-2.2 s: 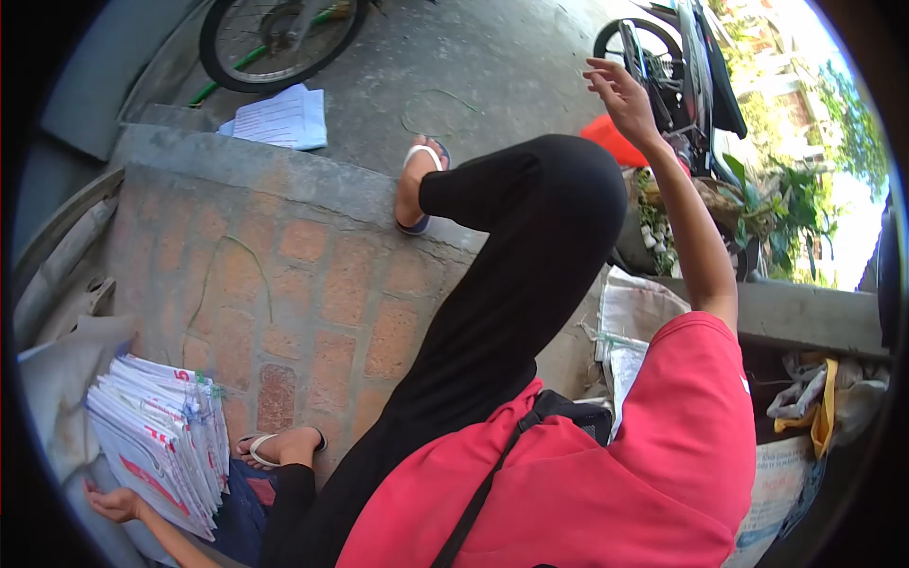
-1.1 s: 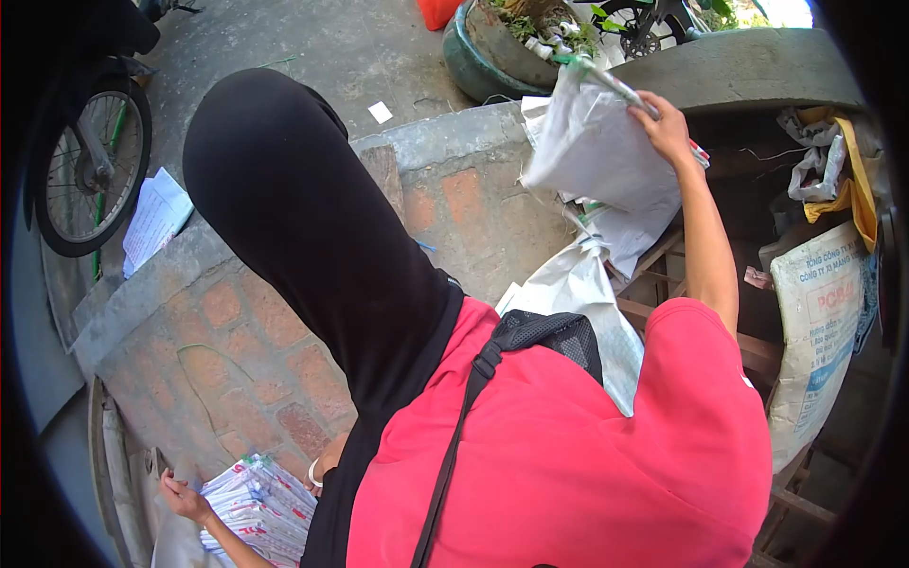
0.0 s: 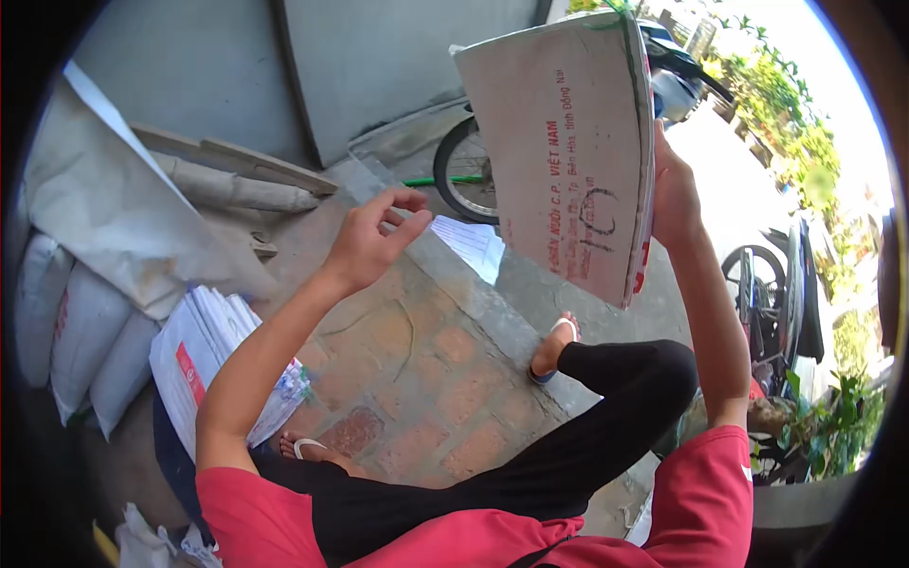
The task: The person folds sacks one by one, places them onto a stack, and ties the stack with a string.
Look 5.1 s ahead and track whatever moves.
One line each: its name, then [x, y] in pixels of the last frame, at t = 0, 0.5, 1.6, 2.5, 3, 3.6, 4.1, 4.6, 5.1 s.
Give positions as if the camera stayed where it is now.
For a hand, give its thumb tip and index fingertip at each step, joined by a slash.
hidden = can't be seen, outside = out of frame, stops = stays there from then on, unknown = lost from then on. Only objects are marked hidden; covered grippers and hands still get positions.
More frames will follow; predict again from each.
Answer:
white woven sack printed 562F: [568, 156] [434, 237] [471, 308] [347, 166] [400, 302] [393, 295] [384, 280] [386, 282] [399, 293]
left hand: [420, 217]/[419, 202] [367, 187]/[374, 190] [462, 232]/[454, 233] [70, 269]/[73, 242] [338, 441]/[340, 444] [308, 438]/[312, 440] [272, 332]/[275, 336] [331, 387]/[315, 393] [334, 416]/[330, 420]
right hand: [661, 127]/[617, 122] [553, 176]/[514, 191] [470, 273]/[487, 275] [680, 97]/[665, 83] [553, 343]/[549, 350] [538, 298]/[536, 307] [510, 236]/[501, 246] [524, 292]/[539, 292] [532, 316]/[538, 319]

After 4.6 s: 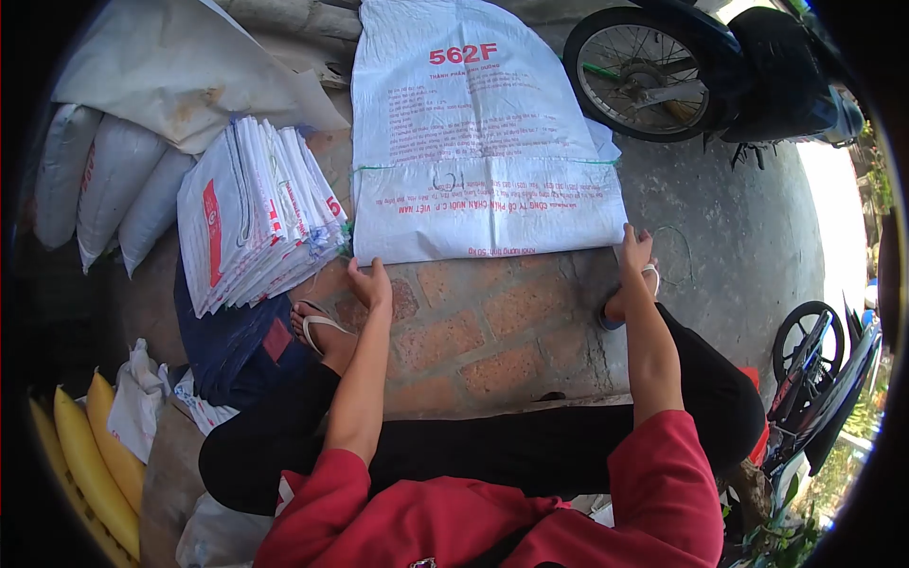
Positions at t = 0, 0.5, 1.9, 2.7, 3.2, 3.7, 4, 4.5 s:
white woven sack printed 562F: [476, 149] [486, 166] [494, 208] [493, 209] [484, 198] [487, 197] [493, 203] [497, 233]
left hand: [373, 252]/[353, 253] [368, 282]/[362, 285] [504, 313]/[501, 279] [500, 312]/[494, 277] [405, 290]/[375, 278] [390, 309]/[384, 316] [386, 309]/[381, 315] [358, 318]/[359, 313]
right hand: [629, 223]/[642, 230] [625, 254]/[629, 259] [515, 304]/[512, 273] [584, 256]/[608, 242] [628, 257]/[637, 264] [630, 256]/[633, 253] [632, 262]/[634, 260] [661, 261]/[662, 265]

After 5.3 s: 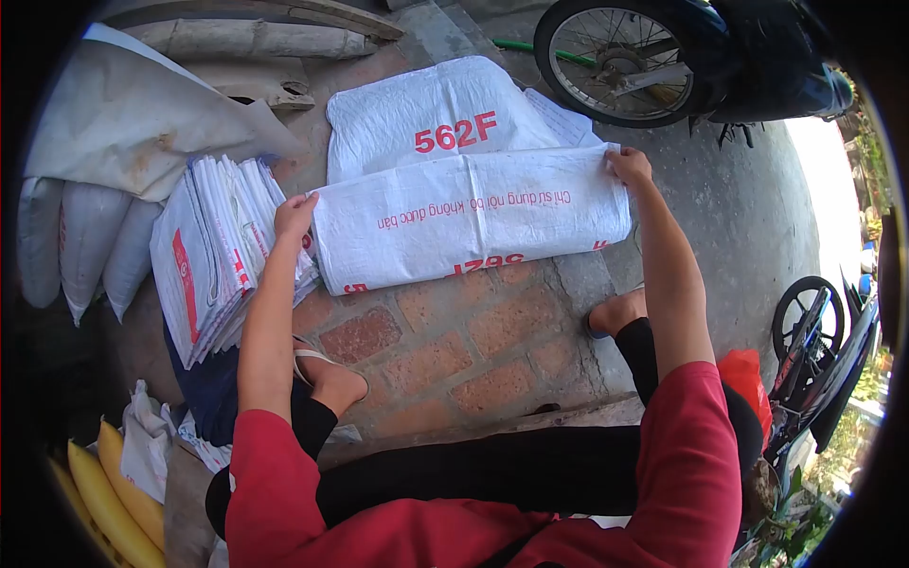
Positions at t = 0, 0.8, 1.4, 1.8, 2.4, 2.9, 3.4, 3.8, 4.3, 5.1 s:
white woven sack printed 562F: [469, 192] [461, 178] [469, 184] [470, 185] [482, 253] [475, 291] [472, 228] [469, 222] [468, 223] [466, 228]
left hand: [316, 195]/[308, 201] [475, 229]/[464, 196] [357, 272]/[347, 282] [350, 273]/[355, 279] [330, 334]/[330, 329] [302, 377]/[305, 358] [320, 216]/[311, 216] [354, 210]/[337, 192] [382, 240]/[353, 223] [367, 287]/[358, 297]
right hand: [607, 153]/[613, 157] [473, 229]/[469, 195] [610, 221]/[641, 230] [605, 234]/[608, 239] [654, 279]/[654, 277] [659, 337]/[648, 317] [617, 174]/[623, 175] [579, 174]/[593, 154] [502, 228]/[505, 194] [478, 292]/[484, 258]

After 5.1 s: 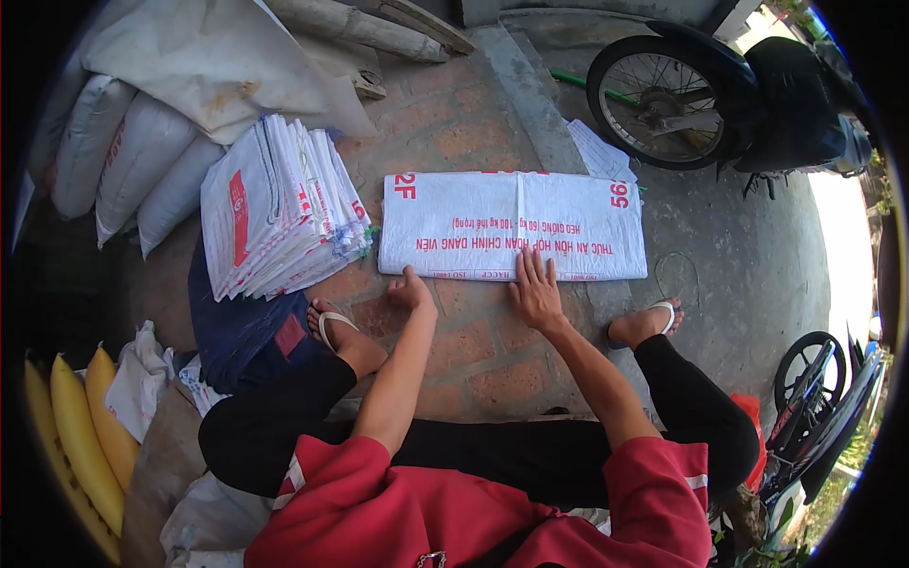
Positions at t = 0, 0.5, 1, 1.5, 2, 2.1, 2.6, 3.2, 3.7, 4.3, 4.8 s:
white woven sack printed 562F: [511, 226] [526, 225] [598, 223] [613, 224] [603, 241] [603, 240] [568, 215] [196, 214] [77, 201] [195, 222] [586, 456]
left hand: [410, 265]/[397, 274] [395, 255]/[394, 259] [531, 239]/[517, 225] [604, 283]/[604, 274] [532, 265]/[523, 258] [538, 266]/[531, 259] [528, 261]/[522, 255] [338, 174]/[344, 165] [201, 211]/[196, 168] [269, 260]/[266, 222] [428, 306]/[452, 285]
right hand: [513, 283]/[524, 253] [513, 297]/[522, 267] [511, 292]/[526, 266] [543, 277]/[545, 274] [563, 280]/[560, 290] [568, 277]/[561, 294] [581, 262]/[577, 268] [505, 212]/[497, 198] [496, 233]/[480, 229] [497, 227]/[483, 225] [784, 266]/[782, 247]

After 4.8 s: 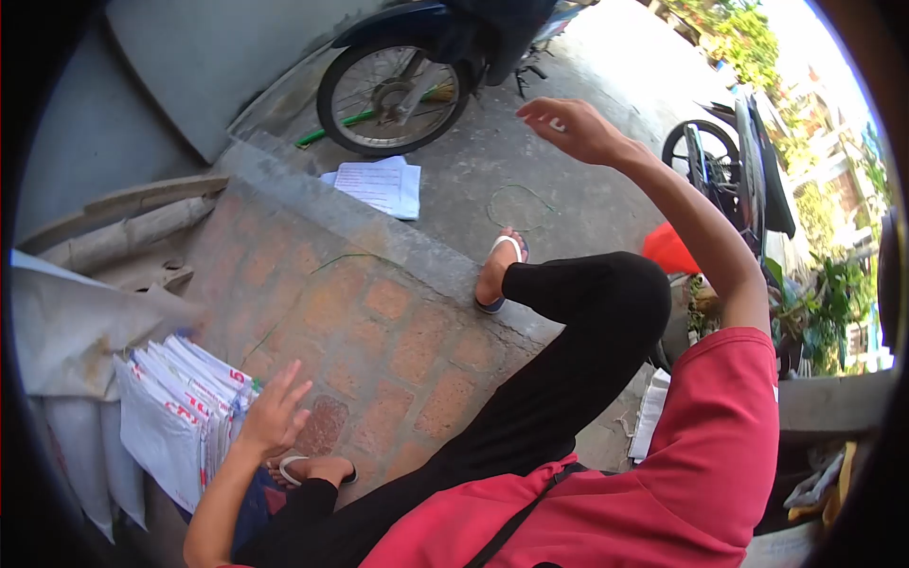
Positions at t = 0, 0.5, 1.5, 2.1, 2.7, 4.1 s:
white woven sack printed 551GPF: hidden [692, 485] [686, 486] [739, 297] [308, 232] [316, 253]
left hand: [304, 412]/[307, 384] [393, 386]/[403, 377] [382, 362]/[384, 359] [358, 381]/[361, 375] [287, 347]/[239, 285] [162, 300]/[159, 295]
right hand: [539, 133]/[526, 121] [653, 440]/[660, 433] [674, 466]/[662, 483] [750, 294]/[749, 283] [310, 145]/[311, 135] [444, 246]/[447, 261]

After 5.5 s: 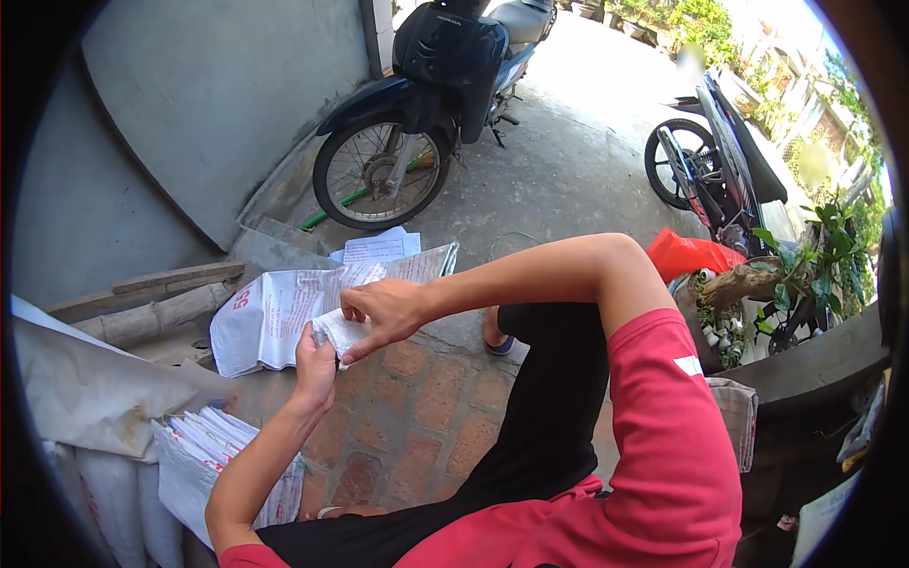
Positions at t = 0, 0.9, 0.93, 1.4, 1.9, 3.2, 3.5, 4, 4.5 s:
white woven sack printed 551GPF: [320, 301] [376, 347] [378, 350] [381, 369] [376, 362] [383, 391] [368, 394] [361, 384] [369, 375]
left hand: [335, 332]/[334, 315] [372, 480]/[374, 476] [378, 487]/[380, 483] [388, 518]/[387, 519] [337, 420]/[317, 417] [355, 450]/[339, 445] [360, 452]/[351, 447] [388, 466]/[363, 453] [392, 467]/[361, 453]
right hand: [356, 363]/[356, 316] [521, 259]/[532, 251] [523, 270]/[538, 255] [522, 314]/[511, 282] [384, 257]/[397, 235] [402, 281]/[390, 246] [356, 296]/[350, 267] [337, 256]/[345, 263] [327, 297]/[336, 302]

